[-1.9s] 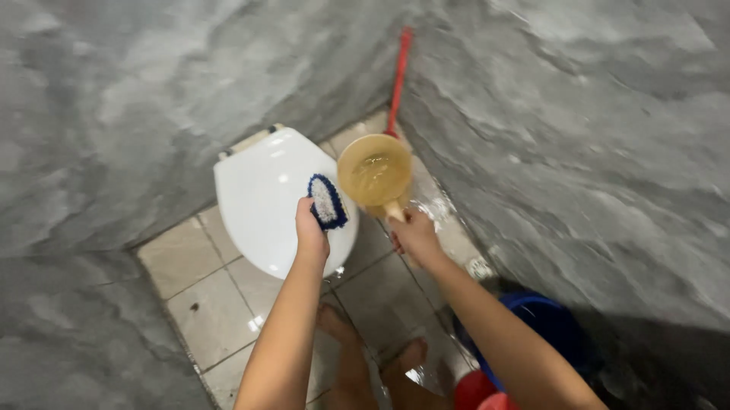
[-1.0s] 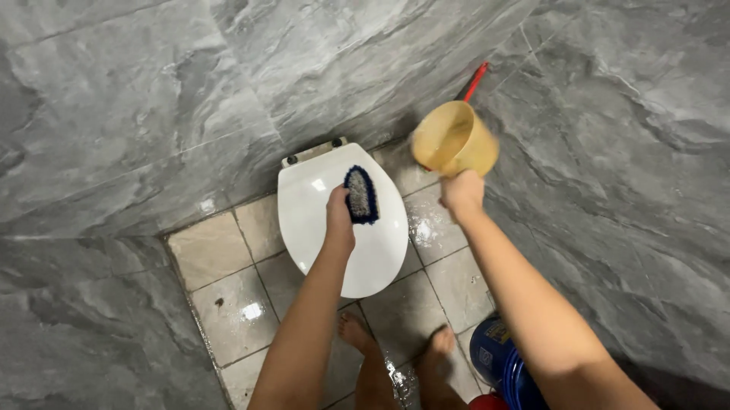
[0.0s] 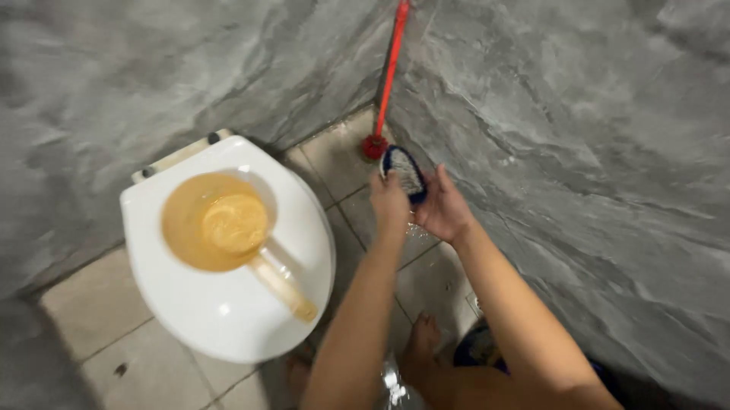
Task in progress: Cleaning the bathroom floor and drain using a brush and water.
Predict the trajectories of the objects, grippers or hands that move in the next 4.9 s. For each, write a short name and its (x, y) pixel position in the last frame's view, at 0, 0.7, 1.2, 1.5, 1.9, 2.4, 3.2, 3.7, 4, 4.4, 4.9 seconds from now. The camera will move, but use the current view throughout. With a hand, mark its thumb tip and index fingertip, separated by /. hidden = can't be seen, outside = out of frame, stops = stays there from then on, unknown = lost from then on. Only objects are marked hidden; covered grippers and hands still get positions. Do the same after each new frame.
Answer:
cream scrub brush with blue bristles: (403, 174) (410, 207) (392, 230) (412, 190) (355, 200) (341, 211) (430, 190) (371, 192) (335, 219) (369, 172) (351, 165)
left hand: (392, 173)/(383, 172) (382, 221)/(374, 208) (369, 247)/(345, 221) (366, 249)/(340, 222) (363, 244)/(336, 223) (358, 242)/(330, 224) (352, 237)/(344, 234) (343, 231)/(339, 230) (336, 236)/(332, 230) (331, 241)/(326, 238) (349, 250)/(341, 235)
right hand: (444, 164)/(404, 169) (408, 209)/(415, 200) (388, 238)/(391, 225) (407, 194)/(411, 197) (358, 212)/(358, 202) (339, 221)/(343, 218) (416, 197)/(423, 192) (372, 210)/(374, 202) (346, 221)/(347, 213) (363, 169)/(366, 173) (344, 175)/(348, 167)

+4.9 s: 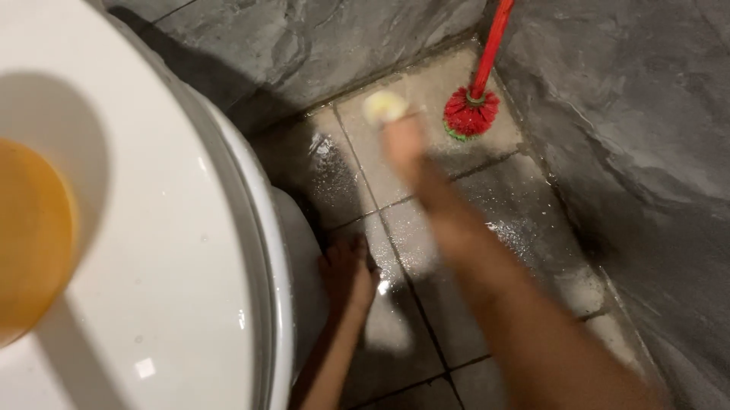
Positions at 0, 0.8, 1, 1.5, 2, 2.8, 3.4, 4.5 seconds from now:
cream scrub brush with blue bristles: (387, 110) (479, 200) (440, 250) (580, 273) (448, 202) (491, 173) (443, 216) (355, 194)
left hand: (373, 267)/(361, 238) (371, 271)/(360, 245) (382, 269)/(374, 237) (457, 268)/(432, 213) (411, 253)/(387, 219) (392, 254)/(373, 223) (392, 251)/(372, 215) (381, 253)/(372, 248)
right hand: (372, 128)/(382, 113) (424, 233)/(427, 237) (442, 262)/(448, 246) (559, 292)/(575, 264) (441, 213)/(449, 201) (486, 186)/(481, 193) (441, 230)/(458, 231) (375, 197)/(381, 178)

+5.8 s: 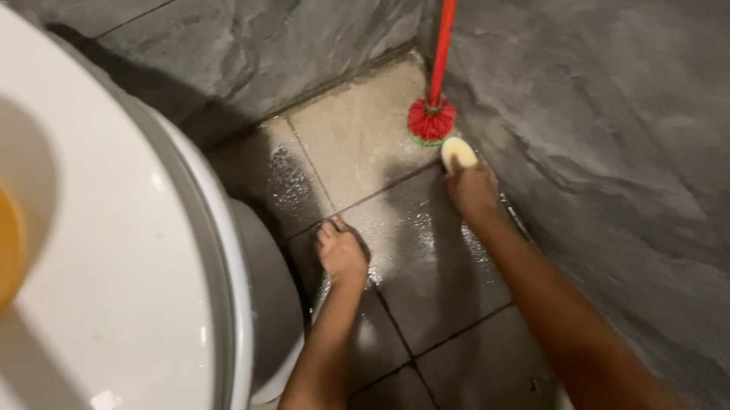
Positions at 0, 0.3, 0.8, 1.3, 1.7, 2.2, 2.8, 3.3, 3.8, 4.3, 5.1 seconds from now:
cream scrub brush with blue bristles: (460, 158) (467, 141) (470, 145) (460, 152) (450, 155) (457, 150) (364, 126) (367, 132) (460, 151) (313, 144) (301, 140)
red long-handled toilet brush: (440, 63) (440, 63) (471, 4) (243, 44) (137, 48) (157, 131) stops
left hand: (365, 252)/(331, 219) (402, 201)/(375, 174) (456, 65)/(444, 52) (296, 129)/(276, 119) (277, 137)/(260, 139) (380, 201)/(379, 186) (395, 221)/(390, 208) (395, 222)/(384, 202) (387, 199)/(376, 196) (393, 210)/(377, 192) (393, 213)/(380, 194)
right hand: (448, 174)/(455, 155) (450, 158)/(462, 136) (452, 163)/(466, 137) (441, 170)/(453, 144) (434, 176)/(445, 148) (439, 163)/(454, 140) (373, 146)/(374, 131) (426, 121)/(438, 107) (444, 166)/(454, 152) (329, 157)/(323, 146) (312, 152)/(307, 136)

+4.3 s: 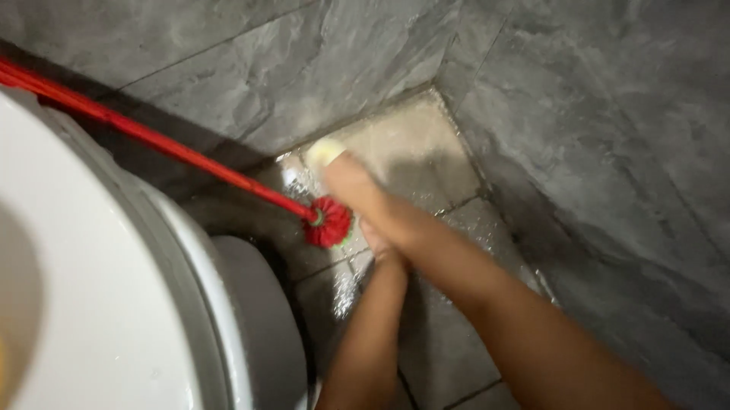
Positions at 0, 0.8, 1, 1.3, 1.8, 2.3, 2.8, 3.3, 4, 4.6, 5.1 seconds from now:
cream scrub brush with blue bristles: (327, 156) (315, 152) (361, 135) (396, 121) (426, 136) (470, 197) (456, 214) (397, 201) (428, 239) (457, 208) (387, 242)
left hand: (400, 231)/(386, 210) (399, 233)/(388, 212) (393, 242)/(382, 214) (391, 233)/(380, 208) (380, 229)/(374, 208) (375, 218)/(369, 199) (371, 224)/(360, 206) (367, 226)/(356, 199) (364, 244)/(363, 229) (366, 241)/(361, 235) (367, 254)/(364, 228)
right hand: (342, 171)/(337, 158) (326, 165)/(322, 148) (368, 148)/(367, 140) (388, 133)/(403, 124) (411, 156)/(423, 146) (457, 209)/(468, 201) (437, 236)/(453, 218) (392, 226)/(398, 202) (426, 248)/(429, 241) (458, 210)/(458, 217) (391, 259)/(389, 239)

